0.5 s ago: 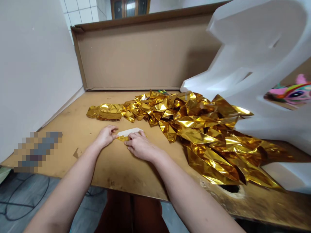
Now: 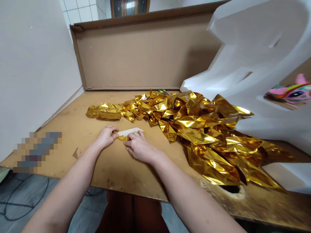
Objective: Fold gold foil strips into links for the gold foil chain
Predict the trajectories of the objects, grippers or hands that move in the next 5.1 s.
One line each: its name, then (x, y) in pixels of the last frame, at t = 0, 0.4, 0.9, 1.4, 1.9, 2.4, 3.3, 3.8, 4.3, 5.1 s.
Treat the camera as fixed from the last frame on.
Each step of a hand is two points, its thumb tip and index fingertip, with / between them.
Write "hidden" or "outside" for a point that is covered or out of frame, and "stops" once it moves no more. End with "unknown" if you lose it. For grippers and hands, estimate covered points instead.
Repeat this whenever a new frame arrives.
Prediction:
right hand: (126, 146)/(125, 148) (122, 149)/(122, 148) (122, 151)/(121, 148) (121, 150)/(119, 139) (121, 152)/(119, 144) (117, 151)/(117, 138) (122, 154)/(120, 149) (148, 139)/(139, 134) (144, 137)/(138, 138) (140, 138)/(139, 140)

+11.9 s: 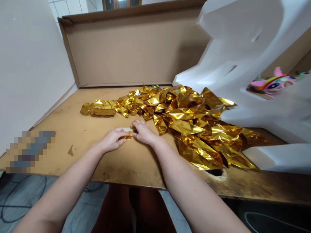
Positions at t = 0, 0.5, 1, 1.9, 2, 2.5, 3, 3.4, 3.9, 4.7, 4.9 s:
left hand: (125, 140)/(132, 136) (127, 143)/(132, 138) (127, 144)/(132, 137) (115, 134)/(119, 129) (116, 134)/(120, 128) (116, 134)/(118, 129) (115, 133)/(117, 135) (117, 134)/(118, 135) (123, 138)/(125, 133) (117, 139)/(116, 136) (118, 135)/(117, 136)

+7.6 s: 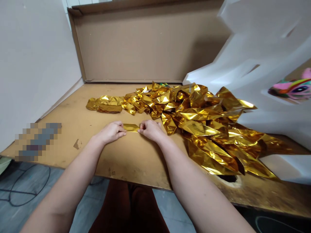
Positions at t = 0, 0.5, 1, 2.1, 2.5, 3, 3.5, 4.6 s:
left hand: (125, 133)/(126, 135) (123, 132)/(124, 133) (129, 135)/(130, 132) (119, 132)/(119, 135) (120, 131)/(120, 135) (136, 137)/(137, 126) (130, 137)/(128, 126) (135, 136)/(133, 125)
right hand: (139, 130)/(140, 132) (133, 132)/(127, 133) (144, 133)/(136, 135) (144, 131)/(137, 133) (130, 136)/(127, 130) (138, 133)/(135, 134) (139, 132)/(136, 135) (140, 135)/(137, 133)

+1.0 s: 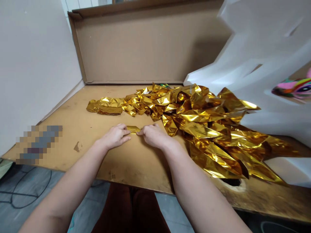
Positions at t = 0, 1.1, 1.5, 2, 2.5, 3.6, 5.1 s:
left hand: (130, 137)/(131, 134) (119, 134)/(120, 137) (120, 133)/(120, 137) (136, 139)/(137, 128) (131, 139)/(128, 127) (135, 138)/(133, 127) (131, 138)/(133, 129)
right hand: (144, 135)/(137, 137) (145, 133)/(137, 135) (130, 138)/(127, 132) (138, 135)/(136, 136) (139, 134)/(137, 137) (140, 137)/(138, 134) (138, 139)/(141, 141)

